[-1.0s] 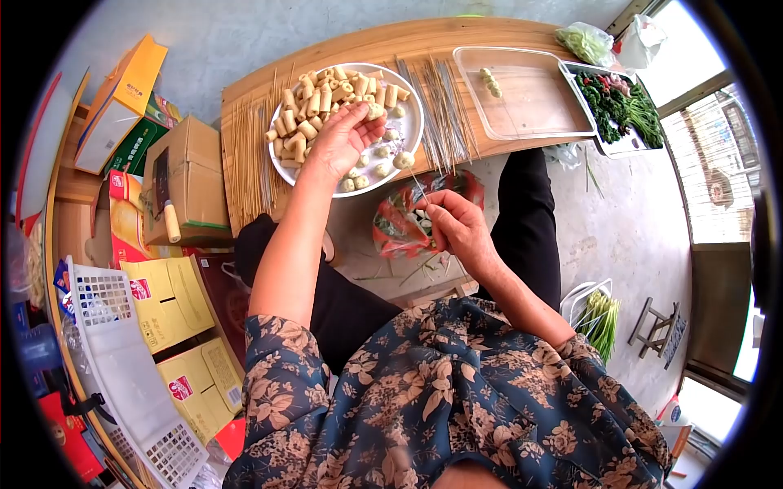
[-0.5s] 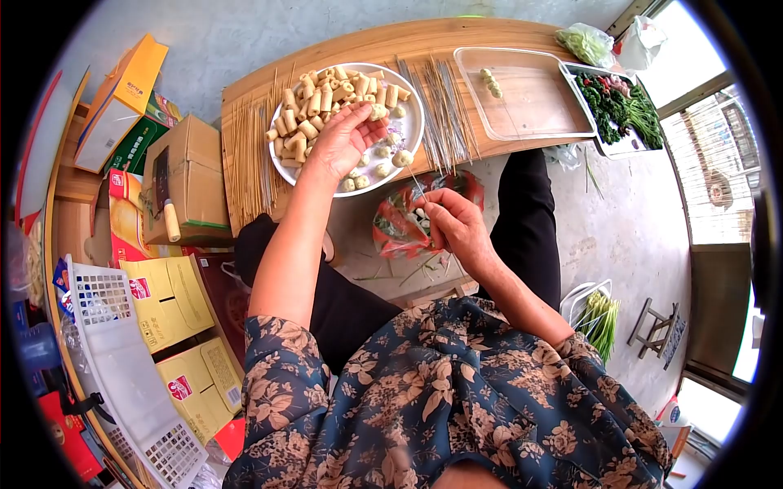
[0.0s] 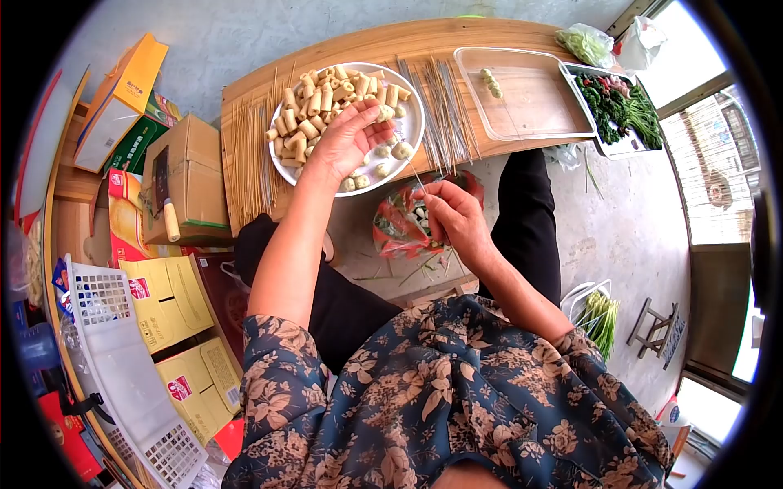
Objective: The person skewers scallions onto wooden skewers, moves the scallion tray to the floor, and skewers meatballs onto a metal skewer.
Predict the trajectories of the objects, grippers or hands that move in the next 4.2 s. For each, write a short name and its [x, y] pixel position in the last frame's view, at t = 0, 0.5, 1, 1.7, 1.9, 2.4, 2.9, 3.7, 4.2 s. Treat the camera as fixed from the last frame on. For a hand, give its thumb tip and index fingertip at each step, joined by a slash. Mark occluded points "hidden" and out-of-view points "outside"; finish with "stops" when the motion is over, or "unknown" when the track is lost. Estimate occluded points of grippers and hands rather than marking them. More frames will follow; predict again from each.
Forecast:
metal skewer with meatball: [420, 182] [426, 170] [442, 183] [427, 187] [426, 186] [425, 185] [423, 180] [426, 168] [439, 190]
pale green meatball: [385, 114] [404, 121] [424, 143] [406, 146] [403, 146] [403, 143] [400, 134] [411, 135] [427, 164]
pale green meatball: [382, 170] [382, 170] [382, 145] [382, 112] [384, 112] [385, 110] [387, 110] [406, 119] [419, 151]
left hand: [375, 110]/[379, 104] [389, 118]/[393, 118] [384, 172]/[386, 161] [371, 105]/[377, 102] [373, 105]/[377, 103] [374, 105]/[378, 102] [378, 105]/[383, 99] [394, 111]/[397, 105] [364, 156]/[362, 149]
right hand: [429, 195]/[419, 200] [431, 179]/[418, 183] [450, 195]/[439, 198] [440, 206]/[428, 208] [439, 206]/[427, 209] [437, 203]/[425, 208] [432, 196]/[423, 200] [432, 176]/[421, 181] [445, 198]/[435, 202]

